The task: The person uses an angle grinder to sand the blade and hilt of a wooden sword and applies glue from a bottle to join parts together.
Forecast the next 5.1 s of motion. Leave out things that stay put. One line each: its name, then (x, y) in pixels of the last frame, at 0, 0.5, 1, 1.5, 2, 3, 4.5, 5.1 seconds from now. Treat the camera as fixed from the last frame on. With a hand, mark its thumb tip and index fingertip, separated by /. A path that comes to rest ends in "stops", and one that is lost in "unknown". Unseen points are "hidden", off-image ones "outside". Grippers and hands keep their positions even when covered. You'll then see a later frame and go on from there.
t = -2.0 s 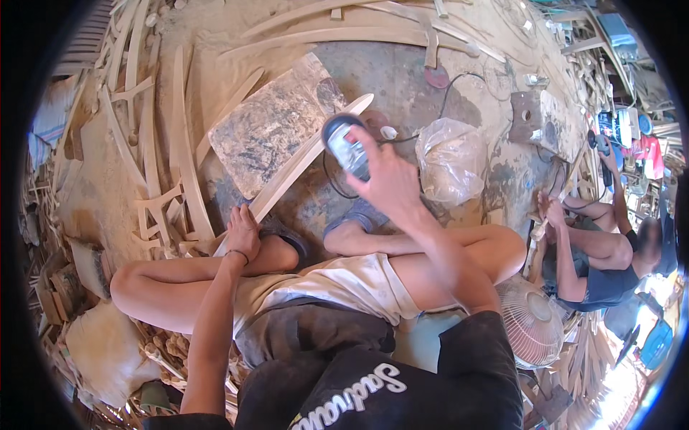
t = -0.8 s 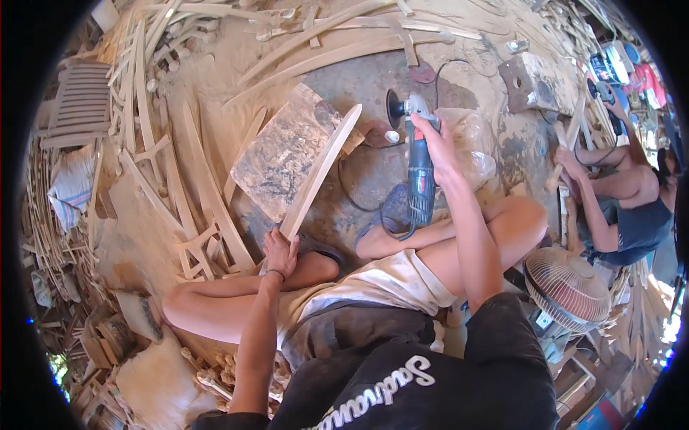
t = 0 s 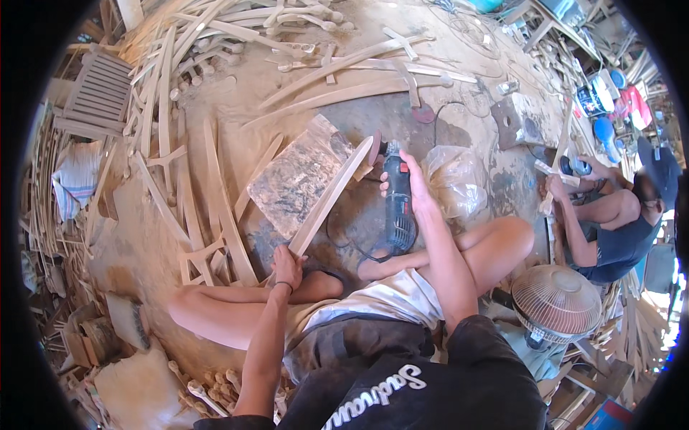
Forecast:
wooden sword: (321, 211) (323, 209) (314, 199) (261, 183) (199, 158) (196, 171) (252, 184) (247, 184)
blue angle grinder: (397, 188) (417, 182) (433, 197) (419, 189) (429, 187) (443, 187) (357, 173) (326, 210)
left hand: (303, 259)/(289, 250) (305, 259)/(290, 250) (295, 260)/(285, 252) (248, 252)/(245, 247) (210, 223)/(213, 223) (126, 149)/(149, 141) (301, 192)/(280, 171) (299, 190)/(278, 170)
right hand: (404, 151)/(387, 164) (409, 141)/(402, 156) (445, 158)/(428, 168) (433, 150)/(414, 162) (442, 148)/(423, 162) (455, 147)/(437, 159) (345, 184)/(358, 143) (326, 224)/(319, 186)

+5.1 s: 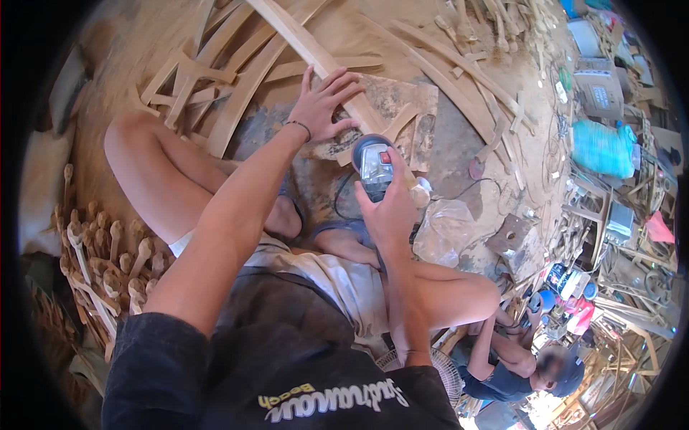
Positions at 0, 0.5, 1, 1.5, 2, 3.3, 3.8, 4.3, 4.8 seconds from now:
wooden sword: (323, 64) (330, 70) (345, 89) (351, 95) (354, 99) (357, 104) stops
blue angle grinder: (376, 175) (365, 175) (363, 175) (361, 173) (361, 173) (368, 172) (378, 171) stops
right hand: (361, 185)/(395, 150) (352, 189)/(382, 152) (349, 188)/(378, 151) (349, 189)/(377, 153) (348, 191)/(374, 152) (356, 187)/(384, 152) (365, 182)/(396, 150) stops

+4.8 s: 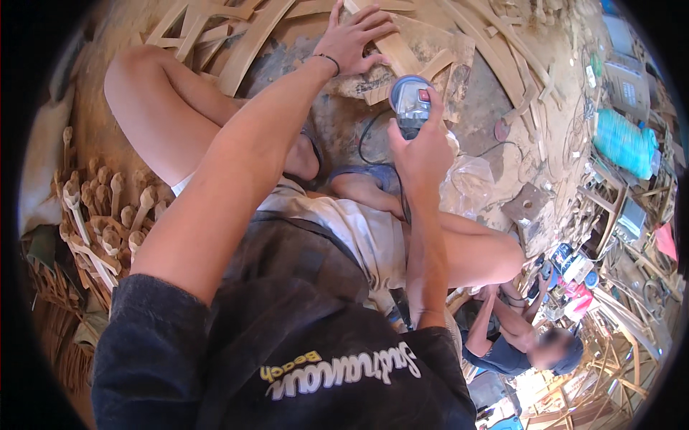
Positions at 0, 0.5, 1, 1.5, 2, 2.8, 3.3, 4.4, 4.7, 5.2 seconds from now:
blue angle grinder: (413, 112) (417, 109) (417, 108) (508, 168) (498, 167) (402, 118) (398, 114) (405, 114) stops
left hand: (382, 59)/(397, 29) (381, 60)/(396, 27) (383, 60)/(398, 28) (392, 57)/(403, 31) (396, 54)/(400, 24) stops
right hand: (398, 122)/(435, 92) (401, 120)/(438, 91) (401, 119)/(437, 88) (495, 150)/(544, 151) (484, 149)/(534, 148) (385, 133)/(421, 96) (382, 131)/(415, 94) (390, 127)/(424, 93) stops

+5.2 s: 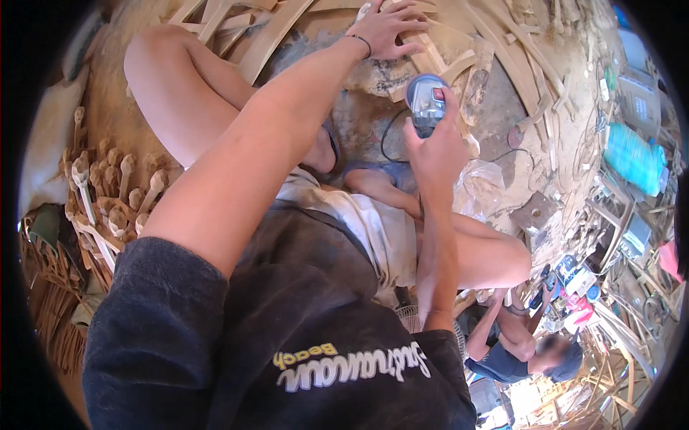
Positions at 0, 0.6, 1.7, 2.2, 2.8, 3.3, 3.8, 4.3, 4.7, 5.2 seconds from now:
wooden sword: (424, 47) (426, 50) (422, 51) (421, 51) (409, 37) outside (450, 26) (443, 66) (445, 67) (441, 78)
blue angle grinder: (427, 111) (433, 109) (438, 108) (434, 108) (497, 155) (510, 204) (518, 205) (516, 206) (520, 191) (523, 185)
left hand: (423, 51)/(429, 27) (423, 52)/(430, 29) (419, 53)/(426, 31) (417, 53)/(424, 32) (419, 18)/outside outside (503, 39)/(535, 8) (389, 46)/(376, 1) (366, 78)/(339, 49) (373, 100)/(352, 72)
right hand: (412, 122)/(448, 90) (417, 119)/(454, 90) (422, 120)/(458, 94) (420, 119)/(455, 92) (484, 145)/(528, 145) (529, 188)/(549, 201) (542, 193)/(555, 207) (542, 192)/(552, 205) (539, 177)/(554, 191) (538, 171)/(556, 185)

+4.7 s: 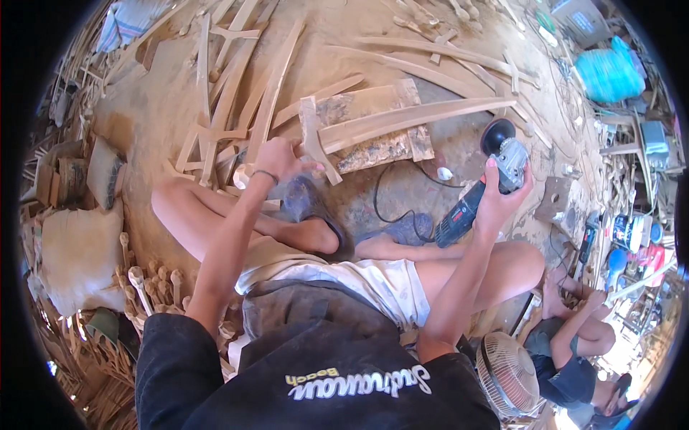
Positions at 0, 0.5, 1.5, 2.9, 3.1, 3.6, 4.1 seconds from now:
wooden sword: (377, 125) (370, 137) (374, 149) (359, 149) (339, 150) (346, 147) (333, 151)
blue angle grinder: (487, 185) (483, 178) (324, 169) (450, 157) (440, 156) (308, 161) (446, 164)
left hand: (322, 167)/(296, 153) (329, 182)/(306, 169) (303, 195)/(276, 181) (296, 190)/(276, 175) (267, 185)/(252, 166) (250, 185)/(245, 170) (248, 185)/(241, 172)
right hand: (491, 161)/(521, 162) (484, 156)/(517, 155) (312, 183)/(329, 144) (436, 150)/(461, 131) (422, 152)/(452, 129) (300, 177)/(316, 141) (431, 165)/(456, 143)

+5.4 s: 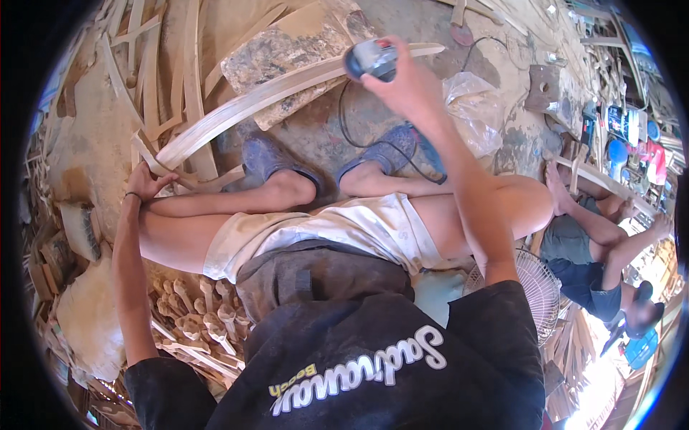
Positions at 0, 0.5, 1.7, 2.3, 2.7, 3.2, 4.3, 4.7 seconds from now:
wooden sword: (258, 99) (262, 96) (257, 90) (256, 90) (249, 98) (249, 102) (241, 109) (261, 97)
blue angle grinder: (379, 64) (435, 67) (461, 99) (463, 98) (305, 85) (190, 157) (260, 118) (333, 80)
left hand: (176, 176)/(168, 164) (165, 176)/(160, 163) (155, 184)/(149, 177) (149, 182)/(138, 179) (161, 139)/(163, 143) (163, 151)/(168, 159) (166, 143)/(166, 158) (164, 144)/(163, 155)
right hand: (367, 80)/(388, 46) (415, 70)/(441, 43) (441, 62)/(470, 49) (449, 59)/(474, 53) (293, 103)/(309, 54) (200, 177)/(184, 132) (263, 141)/(260, 90) (327, 101)/(338, 55)

